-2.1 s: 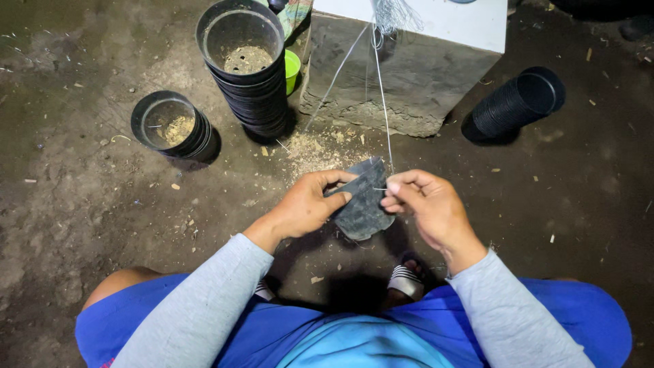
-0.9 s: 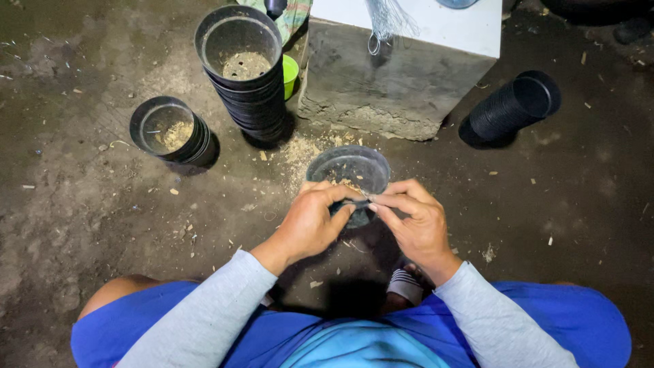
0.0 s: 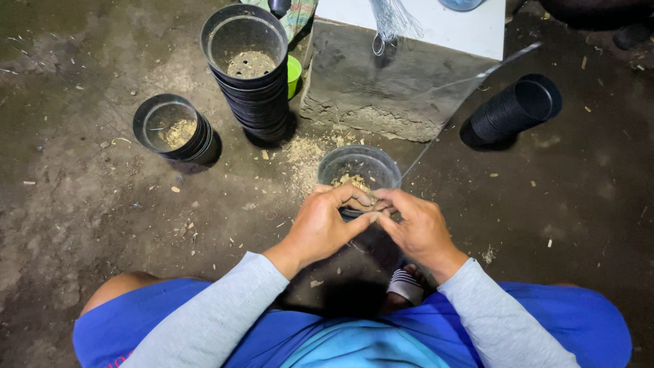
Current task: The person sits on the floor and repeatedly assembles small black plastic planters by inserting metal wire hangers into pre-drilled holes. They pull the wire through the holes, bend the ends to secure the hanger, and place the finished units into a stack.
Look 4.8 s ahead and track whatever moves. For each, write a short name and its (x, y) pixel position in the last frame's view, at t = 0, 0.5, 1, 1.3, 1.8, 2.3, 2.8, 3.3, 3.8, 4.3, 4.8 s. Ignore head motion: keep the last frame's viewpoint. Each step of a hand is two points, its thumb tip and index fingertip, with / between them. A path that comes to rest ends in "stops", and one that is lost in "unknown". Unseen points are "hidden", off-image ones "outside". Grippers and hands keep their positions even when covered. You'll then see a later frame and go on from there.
black plastic planter: (359, 176) (349, 189) (346, 194) (349, 190) (357, 217) (344, 204) (336, 197) (254, 211) (212, 155) (79, 104) (106, 103)
metal wire hanger: (439, 133) (415, 104) (371, 183) (392, 126) (394, 130) (329, 153) (343, 172) (317, 153) (192, 86) (94, 57) (97, 73)
left hand: (371, 215)/(365, 206) (367, 206)/(365, 204) (366, 204)/(363, 203) (373, 212)/(370, 207) (373, 215)/(371, 207) (329, 143)/(319, 124) (336, 149)/(337, 139) (322, 142)/(324, 131) (177, 69)/(177, 56) (72, 24)/(53, 6) (112, 67)/(67, 39)
right hand: (374, 214)/(377, 194) (370, 215)/(373, 208) (367, 217)/(371, 217) (367, 213)/(379, 209) (368, 231)/(370, 221) (345, 236)/(351, 231) (338, 232)/(343, 226) (351, 227)/(345, 191) (285, 187)/(274, 177) (198, 146)/(192, 140) (196, 144)/(199, 144)

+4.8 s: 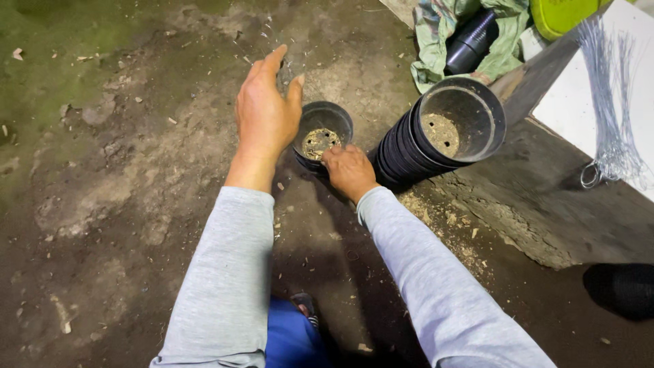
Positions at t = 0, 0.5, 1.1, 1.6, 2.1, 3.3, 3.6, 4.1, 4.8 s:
black plastic planter: (322, 134) (320, 134) (331, 144) stops
metal wire hanger: hidden hidden hidden (630, 136) (630, 153) outside (581, 171) (473, 180) (433, 210)
left hand: (304, 72)/(284, 35) (283, 78)/(247, 42) (272, 86)/(232, 28) (323, 100)/(298, 46) (367, 115)/(350, 55) (457, 188)/(463, 163) (501, 259)/(502, 238) (486, 261)/(492, 254) (436, 162)/(447, 159)
right hand: (319, 155)/(319, 155) (312, 159)/(317, 150) (526, 205)/(522, 204) outside outside outside (606, 274)/(615, 267) (477, 288)/(471, 284) (439, 309)/(435, 310)

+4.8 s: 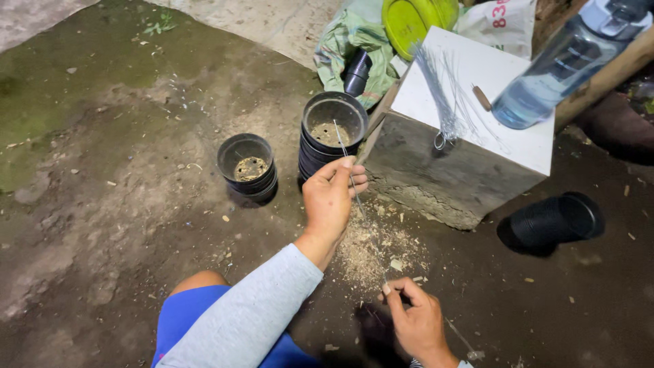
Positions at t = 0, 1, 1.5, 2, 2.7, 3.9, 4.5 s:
metal wire hanger: (360, 204) (360, 213) (334, 255) (325, 252) (403, 264) (386, 241) (395, 255)
left hand: (346, 163)/(356, 159) (358, 170)/(366, 169) (402, 258)/(407, 252) (401, 276)/(407, 269) (396, 264)/(406, 259) (380, 215)/(383, 207) (381, 224)/(386, 216)
right hand: (389, 289)/(386, 292) (362, 302)/(362, 297) (427, 263)/(431, 232) (417, 276)/(417, 267) (409, 261)/(418, 264) (400, 273)/(394, 276) (409, 273)/(402, 279)

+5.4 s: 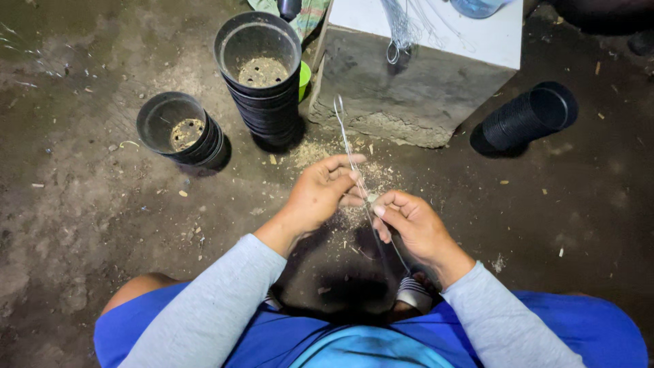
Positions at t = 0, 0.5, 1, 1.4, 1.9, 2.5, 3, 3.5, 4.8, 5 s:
metal wire hanger: (366, 196) (350, 189) (356, 176) (359, 187) (355, 153) (403, 189) (378, 208) (369, 208) (353, 191) (353, 193)
left hand: (355, 174)/(364, 158) (335, 156)/(331, 131) (358, 183)/(363, 167) (354, 187)/(358, 168) (348, 193)/(354, 175) (355, 238)/(361, 222) (379, 189)/(388, 176) (370, 178)/(372, 182) (321, 124)/(324, 115) (322, 124)/(328, 116)
right hand: (379, 209)/(373, 213) (376, 232)/(370, 221) (367, 225)/(367, 218) (383, 212)/(378, 205) (406, 208)/(402, 205) (410, 181)/(407, 179) (390, 198)/(380, 201) (382, 193)/(377, 196) (385, 228)/(381, 232) (383, 228)/(384, 237)

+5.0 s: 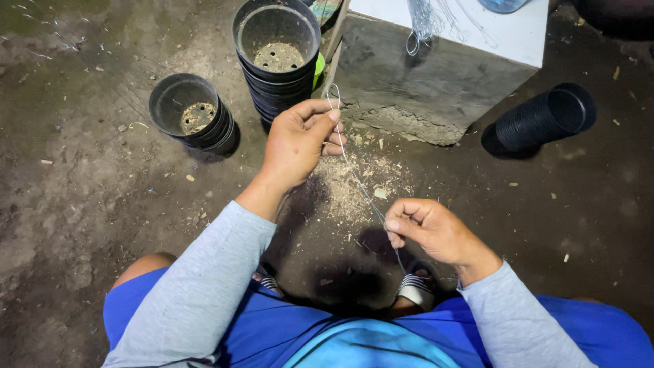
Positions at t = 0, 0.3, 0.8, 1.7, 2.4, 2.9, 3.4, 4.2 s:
metal wire hanger: (362, 186) (357, 186) (356, 150) (350, 165) (389, 179) (430, 195) (433, 198) (374, 152)
left hand: (334, 114)/(340, 107) (332, 114)/(336, 106) (323, 116)/(316, 109) (317, 106)/(307, 105) (352, 131)/(344, 110) (377, 153)/(373, 138) (374, 145)/(374, 143) (363, 130)/(361, 124)
right hand: (389, 223)/(390, 232) (387, 231)/(382, 228) (403, 202)/(403, 177) (384, 232)/(363, 203) (393, 225)/(378, 205) (406, 200)/(405, 184) (418, 190)/(418, 183) (404, 200)/(407, 188)

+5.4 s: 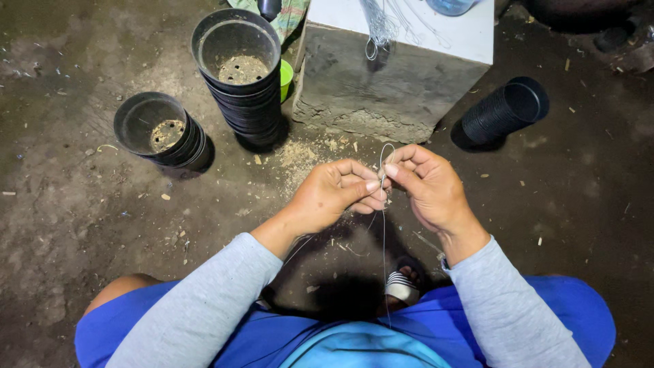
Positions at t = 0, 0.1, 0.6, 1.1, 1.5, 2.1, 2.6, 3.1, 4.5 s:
metal wire hanger: (383, 210) (384, 209) (338, 141) (329, 146) (353, 113) (399, 99) (413, 78) (432, 72) (349, 100)
black plastic planter: (236, 52) (236, 52) (236, 52) (236, 52) (236, 52) (238, 50) (217, 51) (236, 37) (356, 173)
left hand: (373, 184)/(379, 182) (374, 184)/(380, 183) (332, 134)/(335, 121) (320, 116)/(323, 114) (305, 94)/(303, 89) (258, 81)/(254, 76) (249, 80)/(246, 60) (229, 51)/(228, 40) (348, 191)/(356, 180)
right hand: (392, 167)/(388, 165) (396, 167)/(390, 164) (379, 191)/(376, 173) (373, 223)/(372, 219) (383, 219)/(380, 219) (386, 208)/(379, 197) (386, 198)/(381, 178) (401, 178)/(401, 152) (377, 182)/(385, 161)

